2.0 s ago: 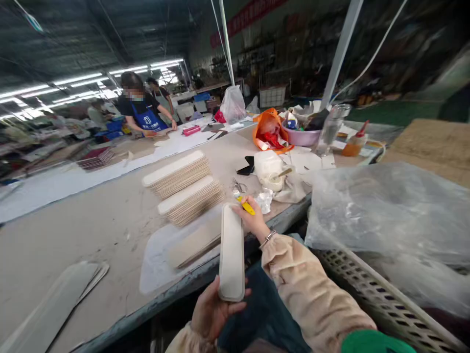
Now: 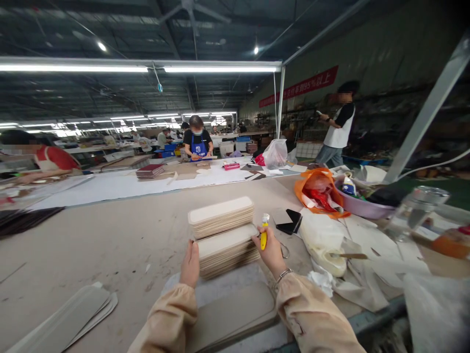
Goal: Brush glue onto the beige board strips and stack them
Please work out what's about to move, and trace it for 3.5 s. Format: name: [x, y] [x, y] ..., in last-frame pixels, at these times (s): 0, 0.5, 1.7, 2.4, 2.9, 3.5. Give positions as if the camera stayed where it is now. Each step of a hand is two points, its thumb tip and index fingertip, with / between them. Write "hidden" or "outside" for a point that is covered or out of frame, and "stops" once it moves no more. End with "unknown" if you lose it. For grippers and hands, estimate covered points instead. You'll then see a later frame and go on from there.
yellow glue brush: [264, 236] [292, 260] [227, 314] [284, 292] [220, 322] [268, 299]
left hand: [194, 244]/[192, 241] [180, 280]/[178, 266] outside/[186, 306] stops
right hand: [255, 239]/[260, 234] [282, 256]/[283, 253] [222, 312]/[219, 323] [277, 287]/[274, 293] [211, 322]/[210, 328] [264, 298]/[262, 306]

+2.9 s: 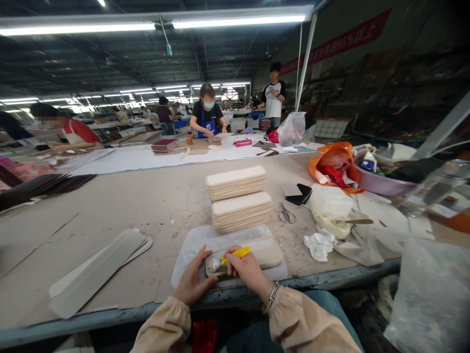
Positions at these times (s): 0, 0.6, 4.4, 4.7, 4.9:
yellow glue brush: [234, 256] [274, 244] [295, 238] [310, 239] [311, 240]
thin cream lining strip: [101, 272] [101, 272] hidden [291, 281] [285, 274]
right hand: [227, 255]/[226, 259] [270, 243]/[268, 249] [293, 241]/[288, 239] [296, 238]/[306, 238] [296, 237]/[307, 238]

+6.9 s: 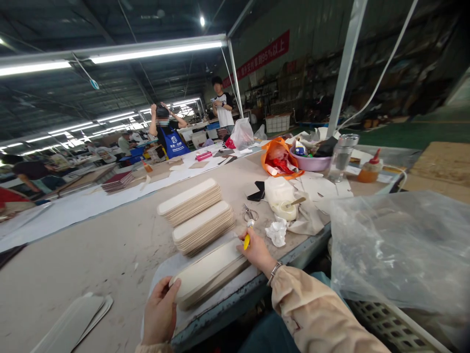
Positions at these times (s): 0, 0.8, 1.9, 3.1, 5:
yellow glue brush: [248, 238] [256, 227] [256, 227] [221, 275] [245, 216]
beige board strip: [210, 272] [217, 259] [216, 262] [211, 277] [201, 243]
thin cream lining strip: [209, 267] [217, 256] [214, 260] [210, 277] [202, 242]
left hand: [179, 280]/[177, 281] [190, 281]/[192, 273] [191, 288]/[191, 280] [186, 296]/[185, 291] [174, 257]/[171, 260]
right hand: [239, 247]/[243, 238] [244, 234]/[254, 229] [246, 231]/[253, 228] [215, 297]/[217, 281] [233, 219]/[241, 215]

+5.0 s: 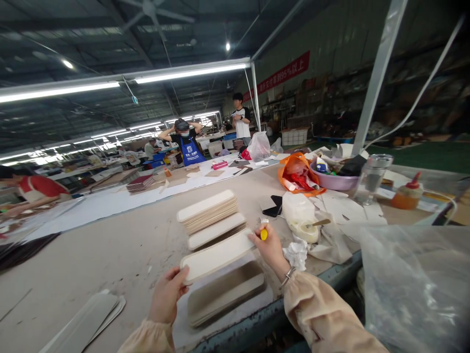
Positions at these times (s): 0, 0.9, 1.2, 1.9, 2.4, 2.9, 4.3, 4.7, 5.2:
yellow glue brush: [264, 232] [253, 217] [263, 259] [256, 285] [214, 291] [218, 285] [226, 286] [258, 268] [275, 254]
beige board strip: [218, 256] [216, 230] stops
thin cream lining strip: [218, 255] [216, 229] stops
left hand: [191, 266]/[187, 269] [189, 250]/[185, 249] [194, 317]/[190, 291] [199, 327]/[194, 293] [199, 327]/[188, 289] [199, 325]/[188, 289] [200, 326]/[191, 290] stops
right hand: [251, 235]/[260, 231] [245, 220]/[249, 217] [253, 263]/[257, 259] [248, 292]/[248, 283] [211, 285]/[210, 292] [214, 282]/[213, 289] [222, 284]/[222, 292] [255, 265]/[254, 271] [267, 252]/[264, 256]

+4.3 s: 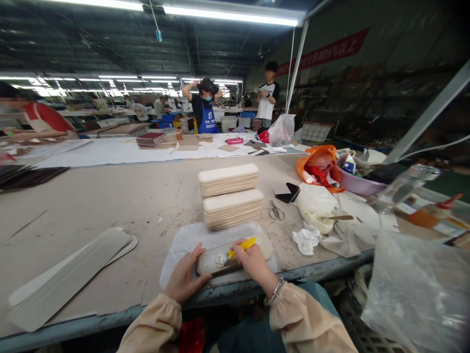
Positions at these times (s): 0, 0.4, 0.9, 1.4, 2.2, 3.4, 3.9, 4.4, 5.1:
yellow glue brush: [239, 249] [272, 241] [293, 233] [283, 237] [240, 252] hidden [305, 232] [294, 236] [302, 236]
thin cream lining strip: [75, 277] [75, 277] [75, 277] [75, 277] [75, 277] [79, 269] [88, 267] [153, 275] [282, 291]
left hand: [207, 275]/[202, 245] [205, 273]/[201, 245] [206, 272]/[203, 247] [205, 272]/[202, 245] [207, 273]/[202, 245] [82, 289]/[79, 288] [89, 288]/[89, 295] unknown
right hand: [235, 247]/[234, 253] [270, 238]/[266, 243] [286, 229]/[279, 232] [278, 233]/[274, 238] [238, 247]/[235, 253] unknown

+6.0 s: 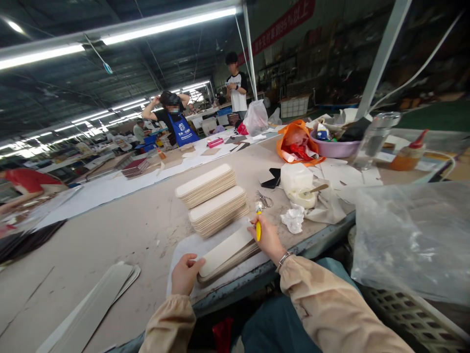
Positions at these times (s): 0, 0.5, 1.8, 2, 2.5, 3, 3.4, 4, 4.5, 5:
yellow glue brush: [258, 226] [257, 227] [262, 225] [266, 218] [270, 219] [269, 220] [272, 219] [272, 218] [277, 218] [256, 193]
beige board strip: [229, 257] [229, 257] [229, 254] [229, 249] [257, 265] [265, 271] [269, 267] [267, 267] [253, 260] [218, 212]
thin cream lining strip: [227, 251] [228, 253] [229, 252] [231, 248] [264, 263] [272, 270] [275, 267] [274, 266] [257, 259] [217, 209]
left hand: [203, 258]/[197, 259] [204, 261]/[200, 261] [204, 259]/[204, 253] [216, 250]/[214, 243] [247, 259]/[244, 267] [254, 263]/[253, 269] [269, 289]/[276, 292] [272, 300]/[274, 299] [244, 291]/[244, 286] [195, 220]/[195, 226]
right hand: [250, 228]/[253, 224] [253, 232]/[252, 226] [252, 231]/[257, 223] [254, 227]/[263, 219] [257, 224]/[267, 220] [258, 226]/[267, 222] [260, 223]/[269, 219] [260, 223]/[269, 219] [266, 218]/[274, 217] [248, 194]/[254, 194]

